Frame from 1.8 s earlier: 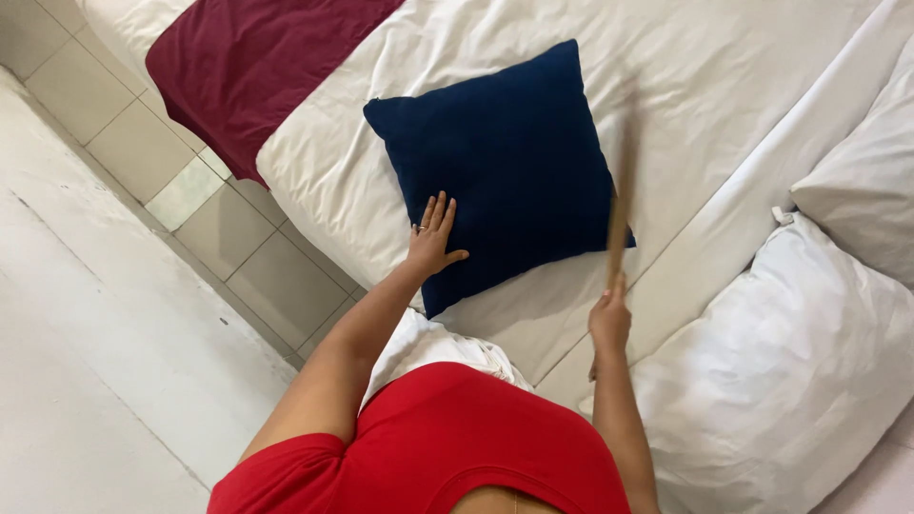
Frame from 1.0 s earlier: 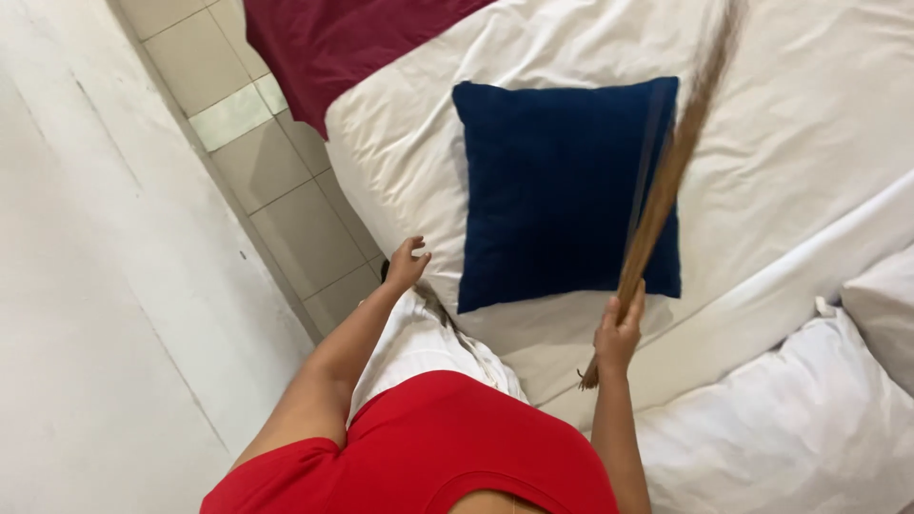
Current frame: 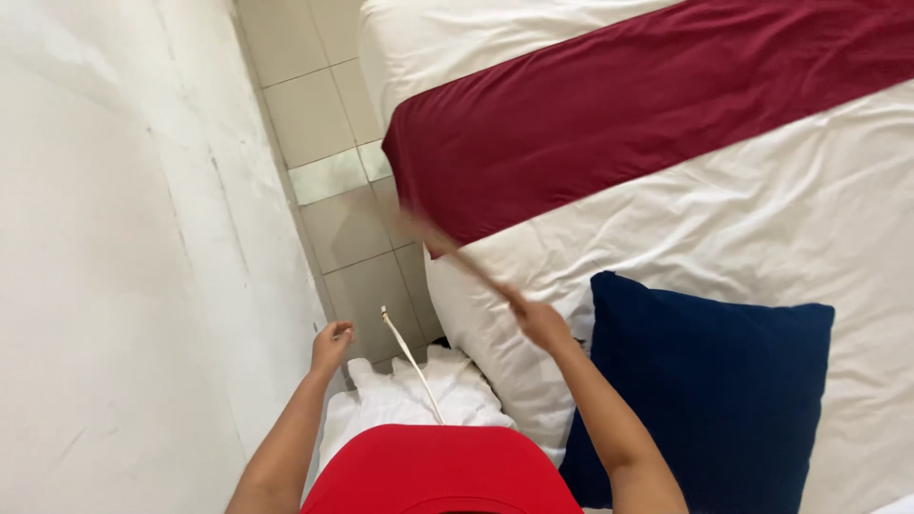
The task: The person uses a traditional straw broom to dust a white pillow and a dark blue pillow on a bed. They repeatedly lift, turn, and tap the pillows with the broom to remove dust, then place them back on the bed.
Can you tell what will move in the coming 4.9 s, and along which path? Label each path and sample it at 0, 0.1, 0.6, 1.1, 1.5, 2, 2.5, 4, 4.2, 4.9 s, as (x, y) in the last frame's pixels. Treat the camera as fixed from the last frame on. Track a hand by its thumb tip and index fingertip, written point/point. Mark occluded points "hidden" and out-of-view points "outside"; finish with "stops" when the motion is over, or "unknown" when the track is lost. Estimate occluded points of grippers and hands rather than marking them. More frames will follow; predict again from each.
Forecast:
straw broom: (464, 263) (537, 187) (430, 298) (501, 256) (495, 283) (675, 398) outside (776, 504) stops
dark blue pillow: (703, 400) (703, 400) (703, 400) (703, 400) (703, 400) (703, 400) (713, 390) (673, 406) (704, 488) outside
left hand: (350, 330)/(351, 323) (361, 314)/(363, 307) (390, 283)/(394, 276) (397, 301)/(401, 293) (423, 339)/(423, 335) (564, 403)/(541, 386) (679, 426)/(650, 388) outside outside outside
right hand: (511, 304)/(506, 291) (543, 263)/(552, 260) (474, 314)/(463, 300) (507, 339)/(516, 320) (512, 406)/(521, 376) outside/(640, 513) outside outside outside outside

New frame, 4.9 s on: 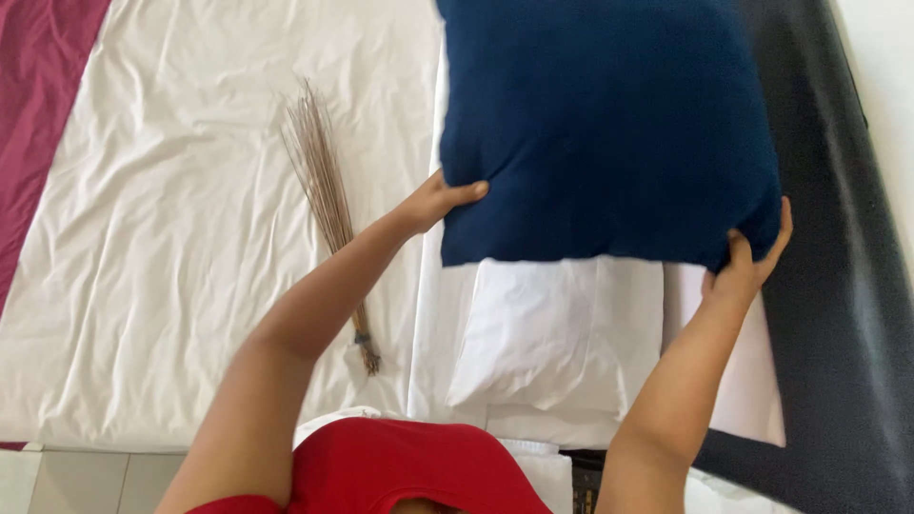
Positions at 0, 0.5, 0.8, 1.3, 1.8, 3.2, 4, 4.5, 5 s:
straw broom: (336, 228) (336, 228) (336, 228) (332, 228) (303, 230) outside outside outside outside
left hand: (483, 190)/(476, 163) (497, 239)/(490, 212) (340, 294)/(337, 287) (211, 386)/(212, 379) (97, 508)/(102, 499) outside outside outside outside
right hand: (724, 241)/(783, 201) (589, 197)/(611, 171) (564, 216)/(595, 193) (360, 348)/(372, 318) (322, 328)/(331, 317) outside/(12, 294) outside outside outside

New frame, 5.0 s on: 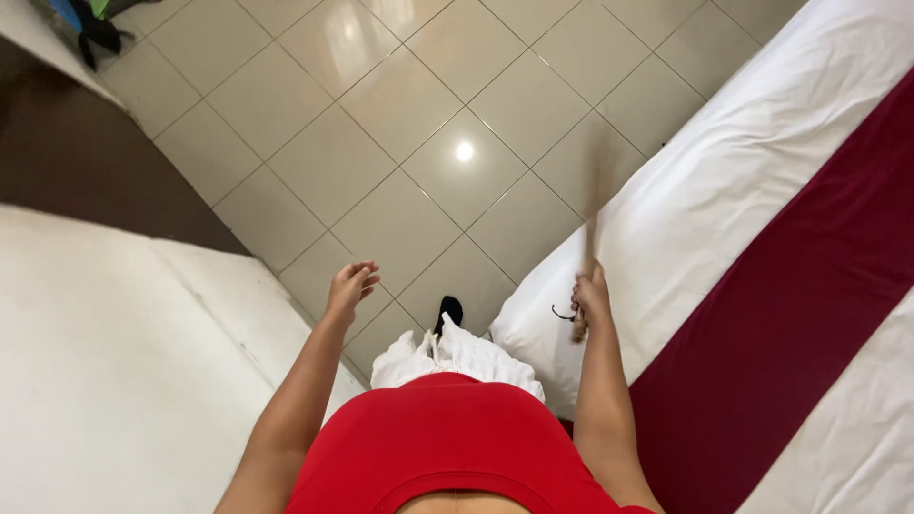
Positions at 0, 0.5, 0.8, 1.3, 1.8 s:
straw broom: (591, 228) (574, 160) (670, 175) (674, 385) (698, 154)
left hand: (367, 270)/(371, 264) (473, 204)/(482, 208) (550, 233)/(550, 231) (571, 273)/(573, 279) (670, 166)/(672, 172)
right hand: (582, 274)/(592, 261) (541, 230)/(552, 227) (562, 206)/(578, 211) (612, 321)/(617, 340) (651, 199)/(653, 204)

